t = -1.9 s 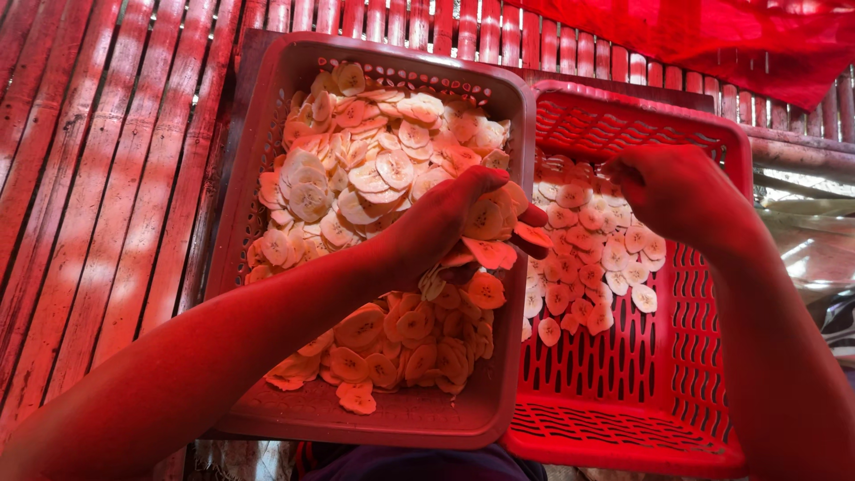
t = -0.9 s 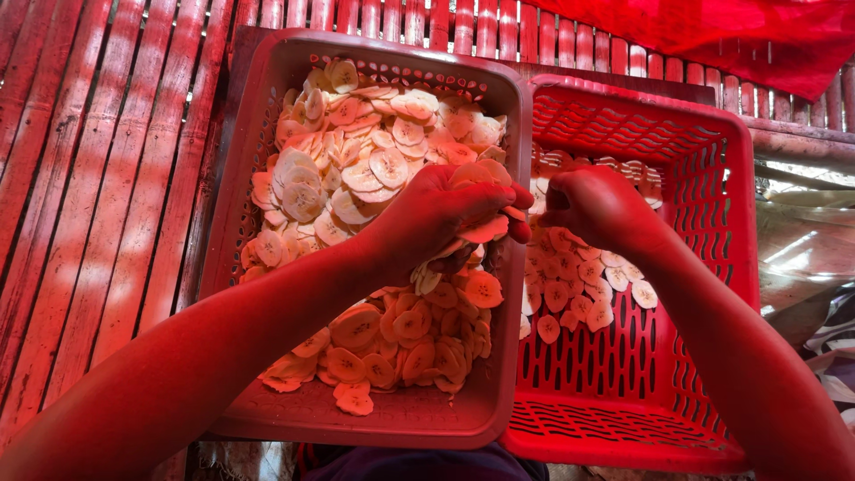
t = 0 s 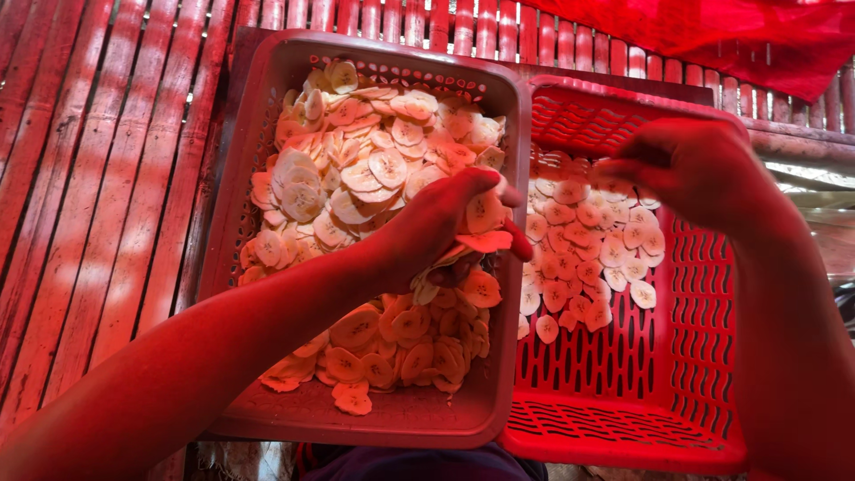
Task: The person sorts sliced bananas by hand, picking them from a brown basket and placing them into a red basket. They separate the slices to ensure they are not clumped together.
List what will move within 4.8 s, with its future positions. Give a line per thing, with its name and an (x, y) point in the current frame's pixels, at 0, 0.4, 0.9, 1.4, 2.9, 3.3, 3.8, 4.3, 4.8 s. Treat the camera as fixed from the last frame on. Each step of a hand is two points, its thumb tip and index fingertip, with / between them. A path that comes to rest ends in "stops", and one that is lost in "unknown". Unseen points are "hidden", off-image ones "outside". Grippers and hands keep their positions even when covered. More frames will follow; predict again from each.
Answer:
handful of banana slices: (481, 224) (490, 231) (482, 247) (485, 231) (484, 241) (484, 241) (482, 255) (480, 245) (476, 239)
banana slice: (612, 180) (653, 194) hidden hidden hidden hidden hidden hidden hidden
banana slice: hidden hidden (509, 216) (585, 190) hidden hidden hidden hidden hidden
banana slice: hidden hidden hidden hidden (616, 169) (642, 192) hidden hidden hidden
banana slice: hidden hidden hidden hidden hidden (514, 208) (515, 217) (657, 224) hidden
left hand: (484, 175)/(516, 203) (495, 178)/(527, 221) (500, 181)/(537, 230) (484, 173)/(530, 234) (497, 190)/(537, 234) (499, 182)/(542, 236) (507, 189)/(540, 237) (499, 195)/(525, 228) (493, 162)/(527, 212)
right hand: (615, 174)/(617, 164) (671, 181)/(651, 173) (516, 239)/(519, 196) (592, 207)/(589, 184) (641, 169)/(635, 163) (646, 193)/(630, 189) (527, 224)/(525, 203) (670, 216)/(670, 211) (593, 187)/(592, 168)

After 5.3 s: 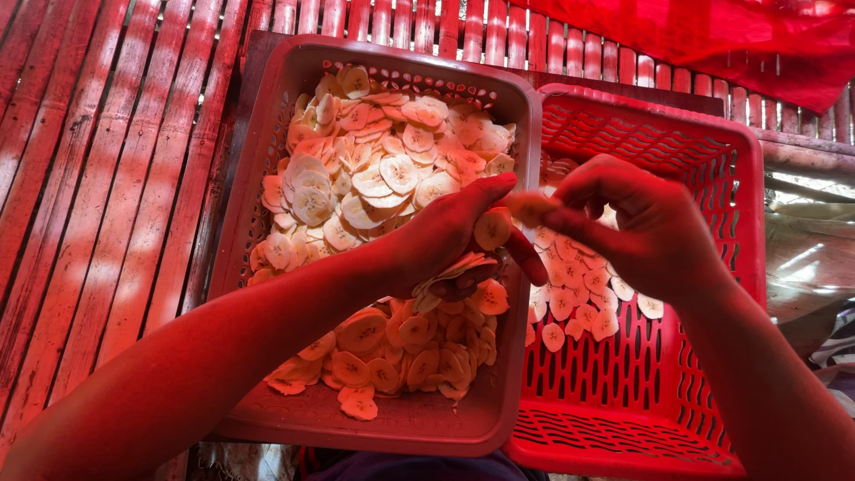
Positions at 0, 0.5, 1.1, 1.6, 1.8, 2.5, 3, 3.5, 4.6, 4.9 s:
handful of banana slices: (481, 247) (484, 247) (492, 246) (491, 248) (491, 250) (486, 253) (483, 248) (481, 243) (468, 255) (450, 253)
banana slice: hidden (524, 204) (598, 145) (603, 171) (592, 171) hidden hidden hidden hidden hidden
left hand: (507, 176)/(546, 260) (519, 199)/(539, 215) (522, 214)/(539, 230) (523, 214)/(535, 231) (522, 216)/(536, 231) (523, 210)/(540, 230) (515, 201)/(528, 211) (512, 206)/(512, 219) (504, 183)/(522, 216) (482, 155)/(513, 203)
right hand: (556, 224)/(555, 205) (546, 228)/(550, 182) (616, 162)/(619, 150) (620, 164)/(633, 169) (612, 166)/(630, 175) (565, 229)/(550, 204) (569, 207)/(561, 188) (580, 167)/(589, 161) (558, 201)/(539, 185) (576, 184)/(579, 174)

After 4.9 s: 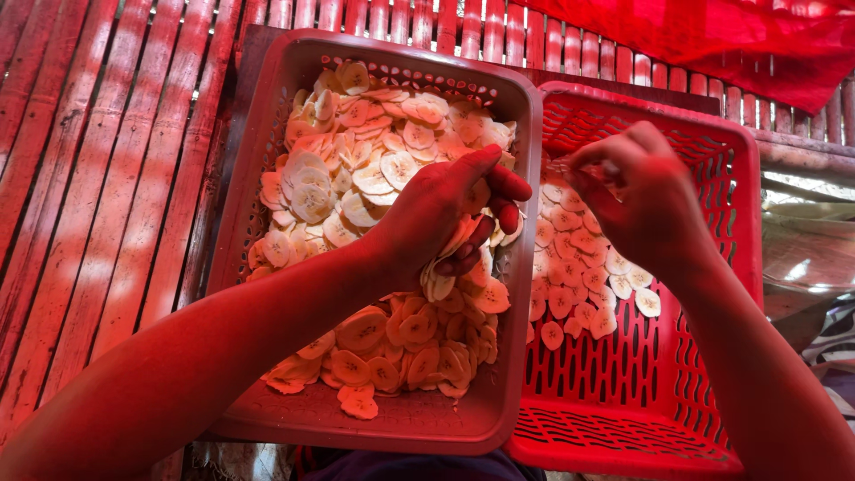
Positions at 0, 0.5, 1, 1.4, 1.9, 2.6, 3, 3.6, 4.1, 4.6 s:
handful of banana slices: (454, 249) (462, 256) (496, 234) (500, 207) (499, 226) (496, 234) (504, 234) (501, 234) (484, 253) (485, 259)
banana slice: hidden hidden hidden (517, 175) (528, 192) (597, 174) (667, 183) hidden hidden hidden
left hand: (487, 149)/(518, 198) (443, 125)/(498, 165) (529, 199)/(545, 213) (515, 194)/(532, 199) (522, 210)/(539, 221) (528, 224)/(547, 223) (531, 232)/(549, 226) (532, 226)/(553, 227) (524, 210)/(543, 235) (540, 246)/(551, 242)
right hand: (578, 179)/(582, 170) (502, 268)/(487, 270) (588, 204)/(576, 191) (578, 200)/(578, 187) (600, 190)/(593, 149) (618, 177)/(620, 156) (683, 171)/(668, 163) (654, 179)/(654, 171) (563, 248)/(557, 211) (660, 200)/(648, 195)

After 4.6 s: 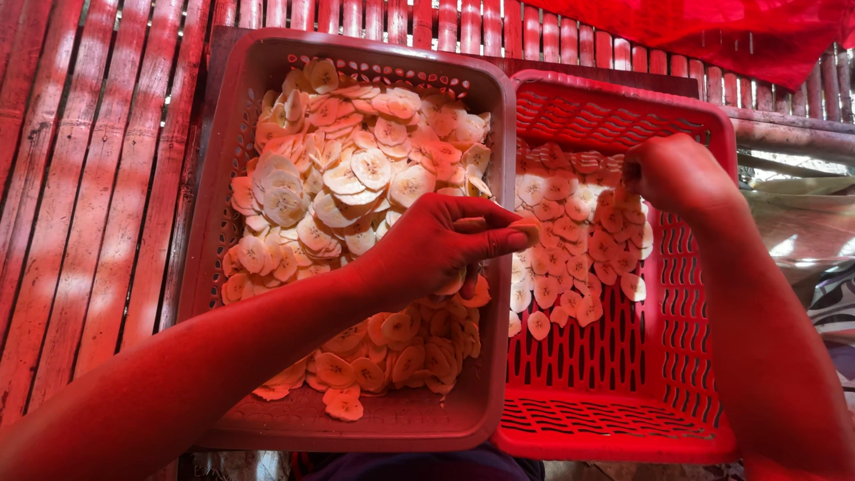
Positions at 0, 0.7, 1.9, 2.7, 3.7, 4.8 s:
handful of banana slices: (461, 257) (448, 254) (457, 238) (454, 238) (454, 252) (455, 264)
left hand: (514, 241)/(526, 236) (493, 198)/(517, 211) (501, 212)/(511, 216) (450, 149)/(497, 190) (498, 209)/(508, 180) (500, 205)/(499, 208)
right hand: (640, 188)/(628, 184) (522, 225)/(520, 193) (624, 162)/(609, 154) (567, 220)/(585, 206) (550, 213)/(539, 182) (562, 212)/(555, 203)

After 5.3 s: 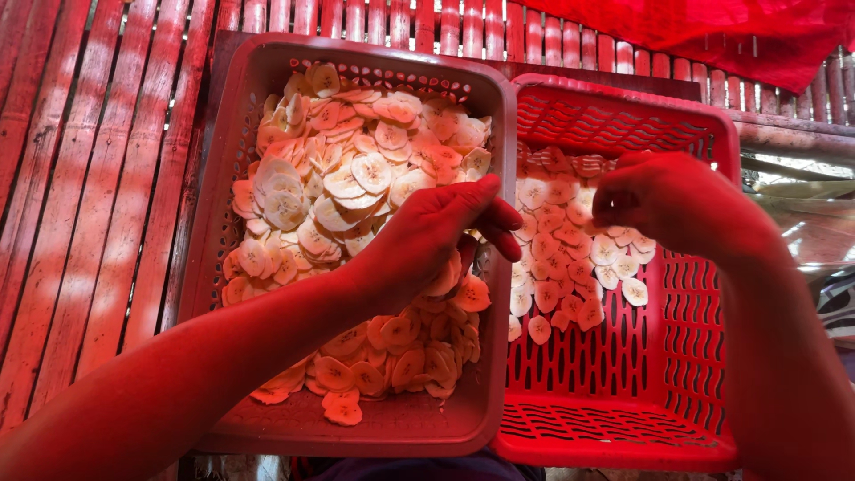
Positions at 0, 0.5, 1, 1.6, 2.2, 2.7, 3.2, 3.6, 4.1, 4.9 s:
handful of banana slices: (448, 270) (448, 260) (485, 232) (467, 236) (484, 238) (519, 225) (514, 230) (521, 214) stops
banana slice: hidden hidden hidden hidden hidden (528, 221) (524, 224) (534, 211) (622, 256) hidden
left hand: (485, 185)/(510, 229) (447, 151)/(487, 191) (487, 186)/(511, 195) (486, 188)/(505, 225) (504, 206)/(522, 238) (510, 224)/(520, 243) (510, 222)/(521, 243) (506, 214)/(525, 232) (502, 220)/(513, 231) (509, 221)/(519, 213)
right hand: (595, 221)/(598, 212) (549, 225)/(549, 197) (532, 211)/(522, 186) (527, 203)/(522, 186) (544, 218)/(542, 178) (650, 227)/(636, 234) (553, 256)/(537, 197) (545, 230)/(547, 196) (612, 260)/(646, 252) (553, 222)/(535, 194)

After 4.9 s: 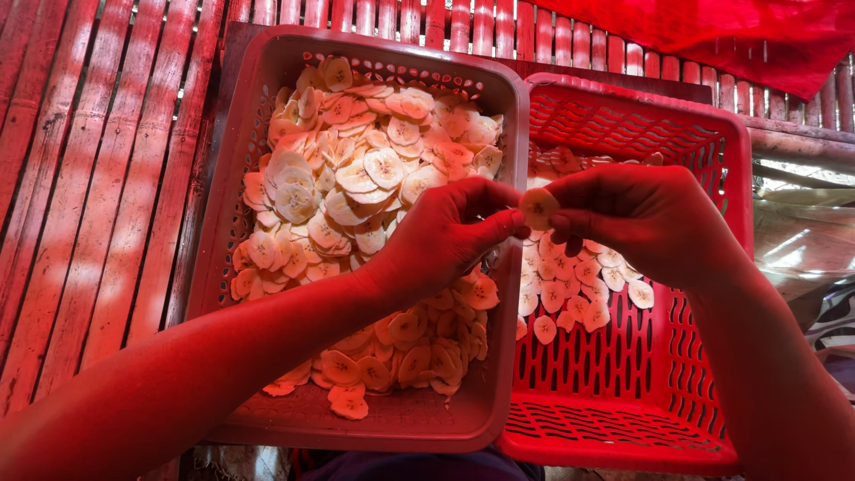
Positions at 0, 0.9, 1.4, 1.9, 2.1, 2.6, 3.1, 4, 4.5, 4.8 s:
banana slice: hidden hidden (528, 218) (563, 247) (653, 270) hidden hidden hidden hidden hidden
left hand: (521, 218)/(529, 210) (523, 220)/(540, 223) (519, 235)/(520, 216) (536, 242)/(539, 258) (528, 230)/(528, 258) (502, 203)/(510, 226) (461, 167)/(514, 192) (443, 78)/(454, 58) (421, 144)/(400, 78) (401, 103)/(399, 90)
right hand: (563, 219)/(546, 191) (586, 231)/(568, 198) (618, 251)/(610, 253) (593, 249)/(571, 229) (663, 252)/(648, 256) (570, 255)/(569, 218) (482, 310)/(483, 274) (592, 272)/(554, 257) (573, 255)/(562, 240) (548, 259)/(539, 230)

